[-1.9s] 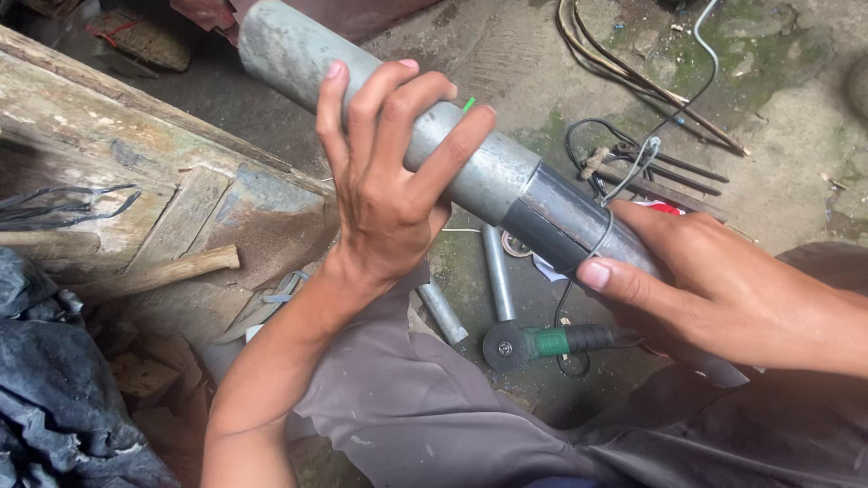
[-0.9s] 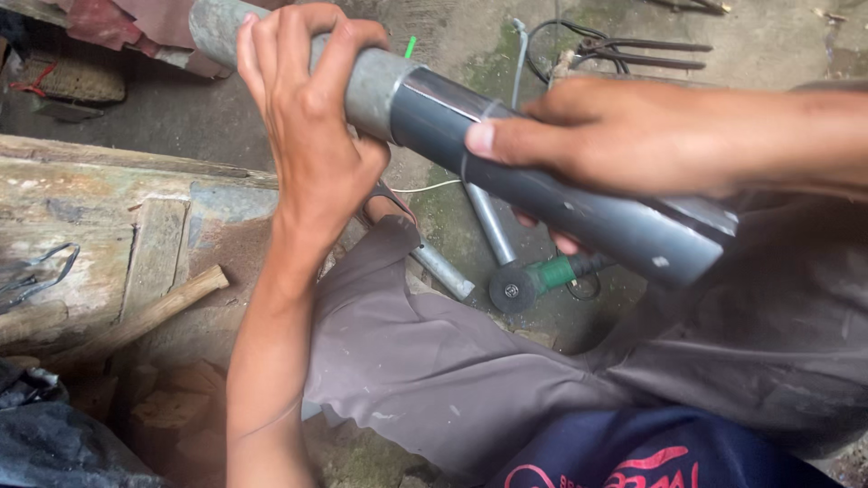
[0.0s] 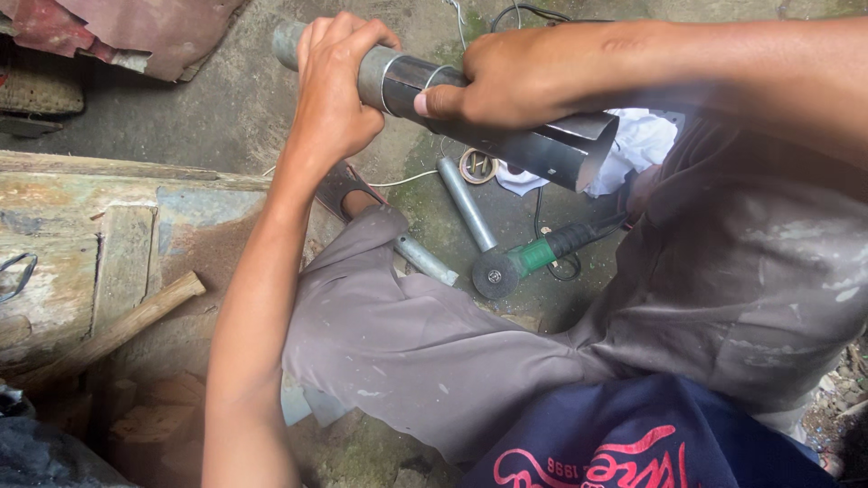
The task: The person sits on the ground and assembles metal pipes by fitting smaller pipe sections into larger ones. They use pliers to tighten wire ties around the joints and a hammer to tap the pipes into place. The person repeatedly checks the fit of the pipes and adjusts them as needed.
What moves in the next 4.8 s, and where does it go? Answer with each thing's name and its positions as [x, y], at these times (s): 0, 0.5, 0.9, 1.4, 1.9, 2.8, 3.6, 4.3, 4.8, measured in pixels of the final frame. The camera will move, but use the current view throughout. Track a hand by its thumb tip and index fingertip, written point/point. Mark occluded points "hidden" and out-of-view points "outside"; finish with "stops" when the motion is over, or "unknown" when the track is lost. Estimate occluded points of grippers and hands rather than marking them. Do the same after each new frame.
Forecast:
dark slit metal pipe with wire tie: [495, 122] [468, 113] [413, 125] [374, 88] [338, 106] [345, 121] [347, 145] [350, 103] [367, 72]
dull galvanized pipe: [332, 62] [339, 65] [339, 79] [302, 84] [297, 84] [290, 84] [288, 42] [297, 51] [296, 64]
left hand: [376, 95]/[390, 54] [376, 100]/[386, 56] [388, 88]/[369, 64] [364, 78]/[334, 55] [359, 73]/[328, 46] [359, 67]/[324, 45] [353, 57]/[326, 24] [360, 48]/[324, 22] [365, 35]/[330, 21]
right hand: [421, 107]/[497, 115] [410, 69]/[460, 122] [388, 56]/[394, 105] [377, 182]/[279, 78] [354, 169]/[245, 113] [365, 191]/[265, 141] [393, 213]/[324, 182] [378, 163]/[290, 120] [357, 172]/[279, 84]

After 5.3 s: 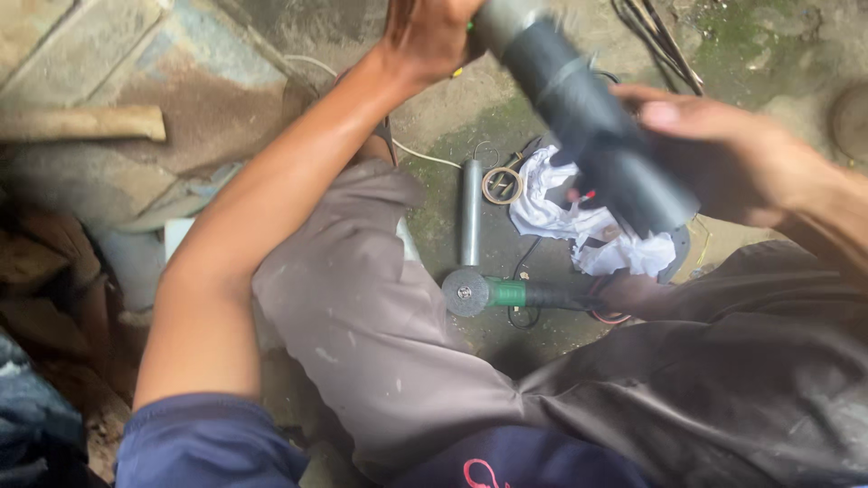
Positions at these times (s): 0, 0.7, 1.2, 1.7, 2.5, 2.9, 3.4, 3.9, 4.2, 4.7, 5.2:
dark slit metal pipe with wire tie: [597, 125] [646, 203] [601, 181] [582, 232] [576, 131] [508, 113] [433, 94] [451, 73] [427, 66] outside [446, 62]
dull galvanized pipe: [499, 16] [498, 127] [434, 199] [429, 255] [440, 253] stops
pliers with green and yellow handles: [522, 153] [522, 153] [522, 153] [522, 153] [522, 153] [522, 153] [522, 153] [531, 154] [528, 148] [554, 121] [654, 269]
roll of tape: [502, 186] [502, 186] [502, 186] [502, 186] [502, 186] [502, 186] [502, 186] [502, 186] [511, 169] [590, 129] [590, 129]
white and red cloth: [586, 217] [586, 217] [586, 217] [586, 217] [586, 217] [607, 216] [609, 197] stops
left hand: [494, 30]/[491, 15] [468, 159]/[479, 141] [429, 233]/[445, 226] [409, 268]/[442, 265] unknown
right hand: [630, 147]/[582, 110] [609, 229]/[609, 220] [615, 241]/[575, 199] [580, 258]/[523, 194] [606, 110]/[593, 105] [550, 157]/[541, 149] [540, 160]/[557, 171] [515, 169]/[534, 169] [520, 157]/[535, 161] [538, 137]/[537, 123] [613, 316]/[596, 328]

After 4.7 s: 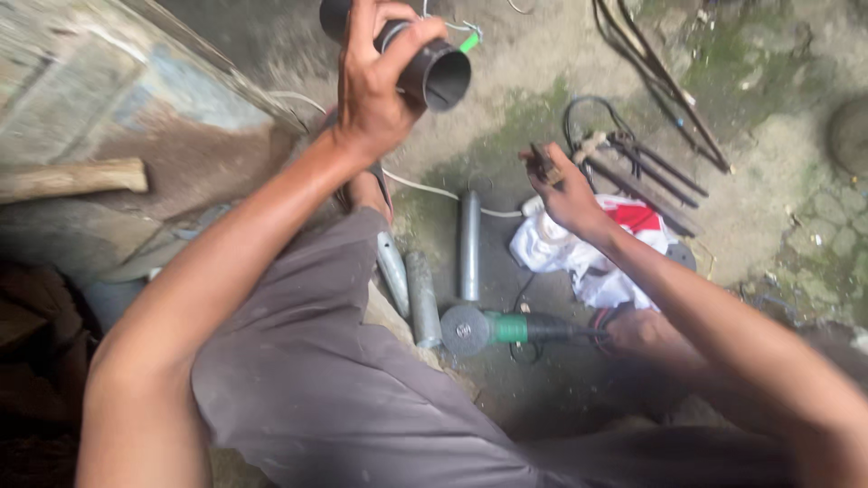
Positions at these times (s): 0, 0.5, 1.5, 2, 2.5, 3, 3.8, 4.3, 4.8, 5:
dark slit metal pipe with wire tie: [400, 47] [404, 185] [461, 239] [456, 238] [456, 244] [465, 243] [510, 243] [510, 258] [492, 268] [482, 274]
pliers with green and yellow handles: [545, 168] outside [603, 406] [601, 394] [610, 397] [615, 393] [638, 406] [625, 399] [633, 411] [617, 410]
left hand: [444, 73]/[442, 26] [471, 213]/[503, 157] [516, 283]/[523, 246] [486, 287]/[524, 250] [488, 281]/[528, 267] [469, 291]/[532, 268] [524, 287]/[567, 249] [499, 298]/[566, 266] [500, 312]/[531, 299] [491, 328]/[536, 311]
right hand: [530, 175]/[529, 158] [609, 435]/[592, 432] [631, 426]/[635, 446] [622, 452]/[663, 475] [617, 474]/[642, 439] [601, 459]/[622, 435] [626, 428]/[609, 458] [621, 429]/[633, 462] [623, 487]/[661, 463] [616, 482]/[649, 466]

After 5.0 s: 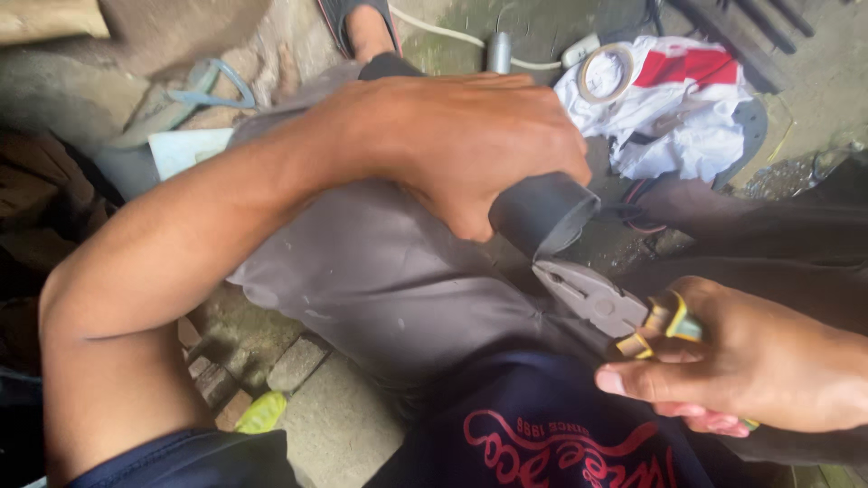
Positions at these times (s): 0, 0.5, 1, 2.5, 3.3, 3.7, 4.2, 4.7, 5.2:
dark slit metal pipe with wire tie: [488, 163] [528, 173] [523, 169] [524, 196] [504, 201] [510, 213] [510, 212] [512, 170] [505, 136]
pliers with green and yellow handles: [637, 325] [637, 331] [631, 325] [657, 332] [689, 341] [708, 350] [663, 335] [655, 323] [641, 323]
left hand: [496, 229]/[552, 209] [529, 233]/[584, 195] [520, 220]/[580, 186] [495, 247]/[584, 213] [479, 248]/[525, 217] [477, 250]/[511, 224] [482, 255]/[534, 231] [494, 219]/[564, 199] [501, 195]/[588, 141]
right hand: [627, 390]/[666, 377] [647, 351]/[616, 384] [635, 348]/[644, 384] [649, 394]/[688, 385] [696, 422]/[711, 353] [703, 423]/[726, 358] [654, 401]/[689, 369] [646, 388]/[681, 380] [642, 350]/[606, 360]

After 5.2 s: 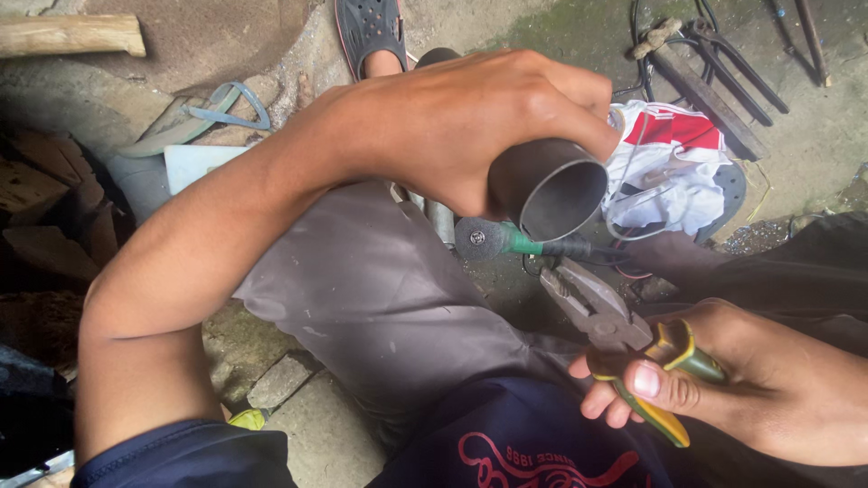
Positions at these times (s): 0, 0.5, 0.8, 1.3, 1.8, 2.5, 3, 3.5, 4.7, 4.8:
dark slit metal pipe with wire tie: [522, 160] [534, 195] [535, 205] [535, 221] [533, 224] [530, 230] [561, 190] [577, 169] [572, 139] [569, 134]
pliers with green and yellow handles: [631, 346] [629, 341] [641, 338] [627, 347] [620, 357] [632, 368] [676, 323] [787, 325] [788, 314] [794, 308]
left hand: [511, 215]/[603, 173] [520, 249]/[602, 218] [501, 257]/[575, 237] [479, 254]/[547, 246] [484, 253]/[574, 262] [513, 269]/[585, 272] [523, 249]/[597, 194] [533, 243]/[612, 158] [555, 197]/[602, 148] [555, 186]/[610, 141]
right hand: [633, 372]/[594, 379] [618, 362]/[606, 385] [620, 405]/[672, 406] [602, 415]/[652, 414] [600, 420]/[645, 409] [605, 424]/[619, 404] [645, 402]/[696, 391] [786, 424]/[785, 375] [863, 368]/[761, 398] outside/[753, 402]

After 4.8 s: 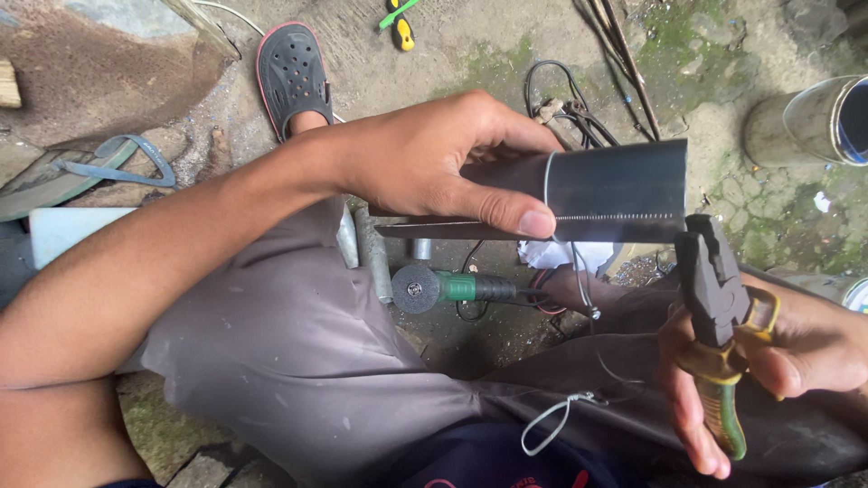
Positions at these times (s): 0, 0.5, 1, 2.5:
dark slit metal pipe with wire tie: [542, 195] [520, 163] [560, 156] [577, 108]
pliers with green and yellow handles: [719, 332] [785, 265] [741, 277] [615, 290]
left hand: [543, 240]/[569, 200] [550, 218]/[571, 153] [565, 228]/[597, 124] [587, 180]/[644, 95]
right hand: [792, 371]/[696, 412] [810, 323]/[698, 317] [751, 326]/[657, 288] [596, 333]/[600, 301]

